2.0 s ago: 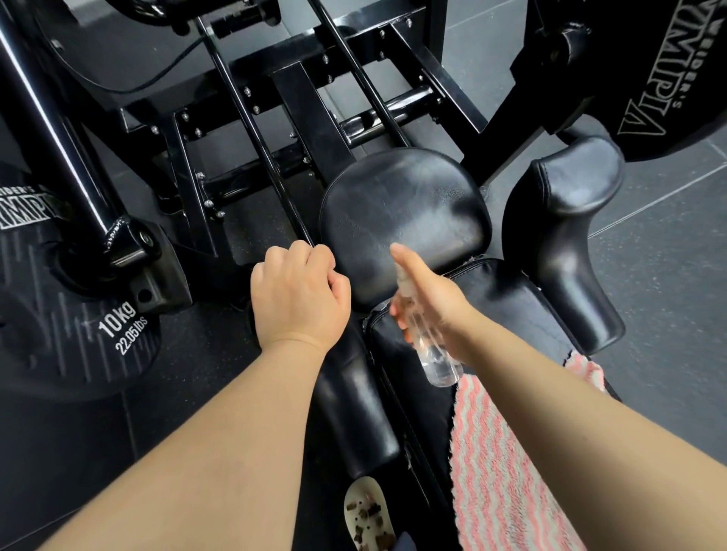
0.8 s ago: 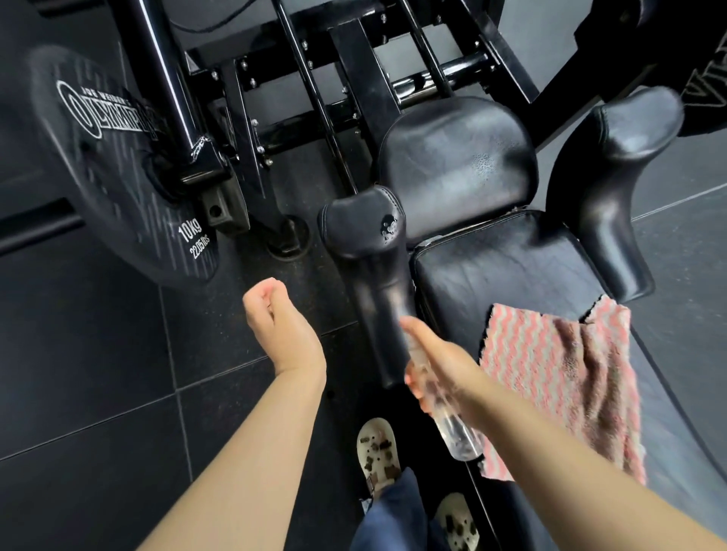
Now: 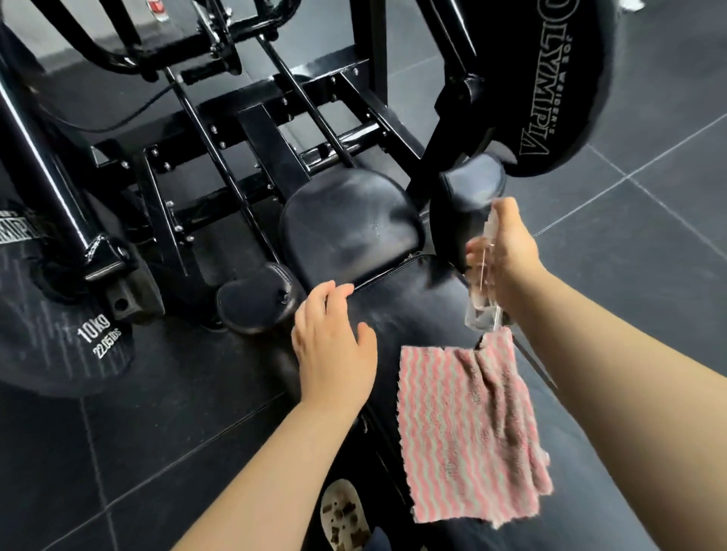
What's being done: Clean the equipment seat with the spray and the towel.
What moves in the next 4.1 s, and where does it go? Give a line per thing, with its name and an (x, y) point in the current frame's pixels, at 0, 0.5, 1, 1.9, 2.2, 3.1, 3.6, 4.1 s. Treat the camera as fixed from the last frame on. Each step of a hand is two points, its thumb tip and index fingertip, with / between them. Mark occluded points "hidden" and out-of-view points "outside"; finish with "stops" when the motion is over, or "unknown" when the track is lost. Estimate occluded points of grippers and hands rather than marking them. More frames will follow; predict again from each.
clear spray bottle: (486, 276) (557, 349) (588, 447) (594, 508) (603, 500) (603, 512) stops
pink and white striped towel: (471, 432) (471, 432) (471, 432) (463, 440) (453, 440) (315, 472) (318, 369) hidden
left hand: (355, 320)/(348, 281) (409, 392)/(396, 354) (431, 483)/(384, 464) (386, 498)/(396, 506) (367, 493)/(374, 489) (208, 517)/(198, 538) (249, 353)/(258, 344) unknown
right hand: (486, 198)/(474, 242) (563, 270)/(544, 317) (576, 405)/(578, 427) (573, 509)/(631, 507) (584, 505)/(628, 514) (391, 411)/(389, 425) (307, 328)/(308, 306) unknown

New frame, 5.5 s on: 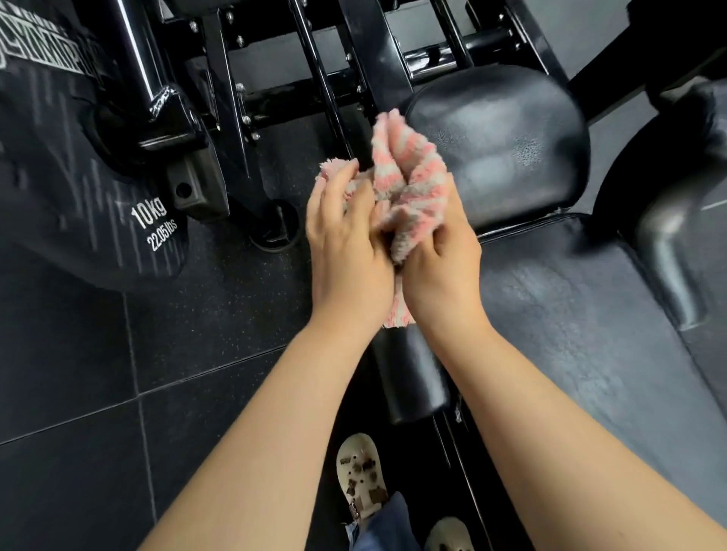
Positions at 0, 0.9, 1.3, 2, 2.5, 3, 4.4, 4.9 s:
pink and white striped towel: (398, 199) (404, 255) (403, 247) (398, 220) (383, 205) (355, 210) hidden hidden
left hand: (375, 194)/(368, 164) (379, 149)/(373, 184) (365, 148)/(371, 188) (366, 175)/(321, 170) (349, 187)/(346, 177) (254, 222)/(275, 230) unknown
right hand: (409, 197)/(396, 170) (415, 160)/(397, 197) (417, 166)/(409, 188) (425, 245)/(440, 251) (408, 176)/(402, 154) (324, 119)/(367, 144) (409, 172)/(383, 231) (427, 185)/(388, 216)

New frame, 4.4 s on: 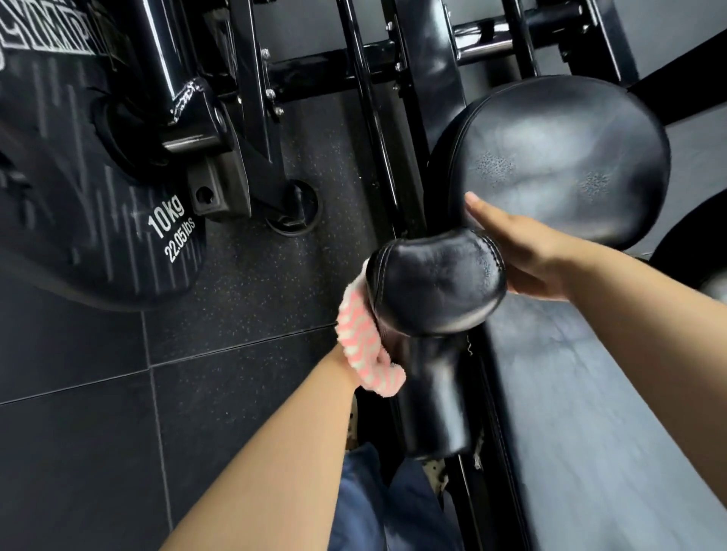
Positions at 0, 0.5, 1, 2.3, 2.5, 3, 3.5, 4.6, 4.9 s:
pink and white striped towel: hidden hidden (468, 253) (508, 284) (492, 257) outside (511, 163) (492, 215) (510, 188)
right hand: (459, 204)/(421, 264) (479, 225)/(431, 255) (589, 181)/(536, 191) (424, 246)/(425, 280) (455, 223)/(468, 249) (638, 103)/(602, 164) (474, 114)/(485, 85) (451, 245)/(438, 203) (444, 209)/(433, 163)

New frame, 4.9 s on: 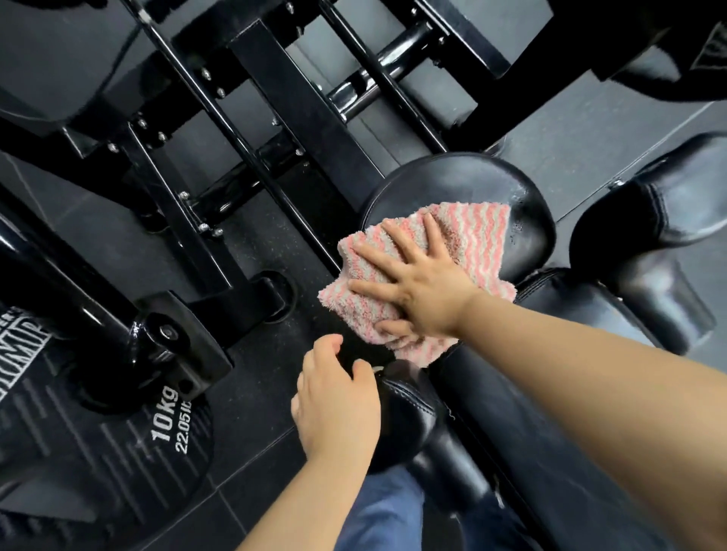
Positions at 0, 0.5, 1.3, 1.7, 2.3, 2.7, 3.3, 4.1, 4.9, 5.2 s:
pink and white striped towel: (420, 273) (449, 218) (474, 233) (467, 220) (416, 295) (404, 277) (377, 287) (380, 267) (385, 265) (379, 274)
left hand: (350, 354)/(342, 326) (446, 188)/(422, 151) (489, 249)/(477, 195) (450, 225)/(436, 179) (360, 332)/(370, 328) (321, 308)/(331, 301) (333, 319)/(323, 317) (316, 259)/(367, 279) (363, 218)/(348, 209) (374, 221)/(361, 219)
right hand: (374, 318)/(351, 275) (423, 170)/(422, 150) (476, 216)/(527, 189) (450, 189)/(476, 154) (425, 353)/(388, 292) (362, 327)/(362, 302) (384, 318)/(358, 242) (400, 290)/(425, 215) (396, 268)/(399, 214) (386, 265)/(385, 218)

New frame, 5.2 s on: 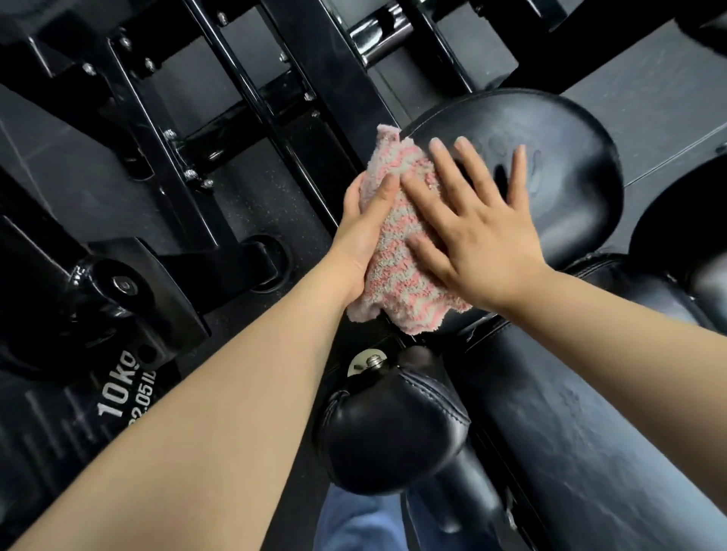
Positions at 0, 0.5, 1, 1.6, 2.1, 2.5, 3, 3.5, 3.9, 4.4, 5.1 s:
pink and white striped towel: (398, 239) (393, 270) (377, 252) (450, 144) (436, 191) (508, 150) (466, 124) (562, 149) (559, 125) (597, 170) (550, 197)
left hand: (400, 166)/(379, 170) (398, 270)/(439, 283) (370, 181)/(412, 214) (472, 73)/(457, 101) (421, 167)/(388, 155) (558, 62)/(532, 90) (453, 96)/(431, 79) (466, 103)/(442, 97) (458, 109)/(440, 106) (465, 103)/(444, 101) (447, 115)/(440, 102)
right hand: (409, 227)/(414, 167) (413, 317)/(393, 197) (384, 288)/(369, 220) (484, 125)/(517, 89) (438, 266)/(481, 194) (582, 111)/(586, 98) (430, 109)/(452, 114) (548, 106)/(537, 131) (486, 105)/(502, 102) (511, 67)/(501, 143) (508, 212)/(572, 198)

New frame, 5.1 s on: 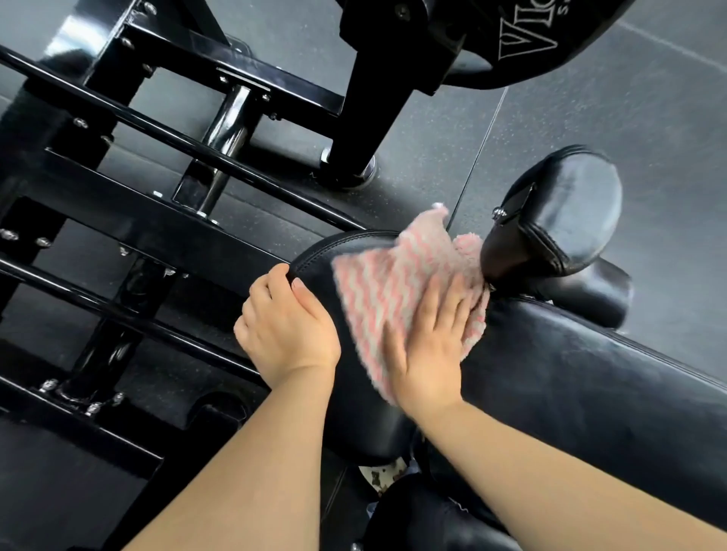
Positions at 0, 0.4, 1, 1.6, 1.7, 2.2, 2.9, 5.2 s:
pink and white striped towel: (409, 295) (417, 280) (430, 355) outside outside (546, 157) (571, 223) hidden
left hand: (290, 285)/(280, 268) (283, 281)/(272, 266) (367, 240)/(338, 229) (519, 121)/(494, 150) (510, 128)/(485, 152) (512, 126)/(476, 152) (519, 128)/(486, 145) unknown
right hand: (385, 330)/(425, 283) (388, 259)/(424, 222) (470, 437)/(452, 412) outside/(711, 276) (725, 244)/(660, 257) (540, 125)/(521, 154) (547, 177)/(538, 226) unknown

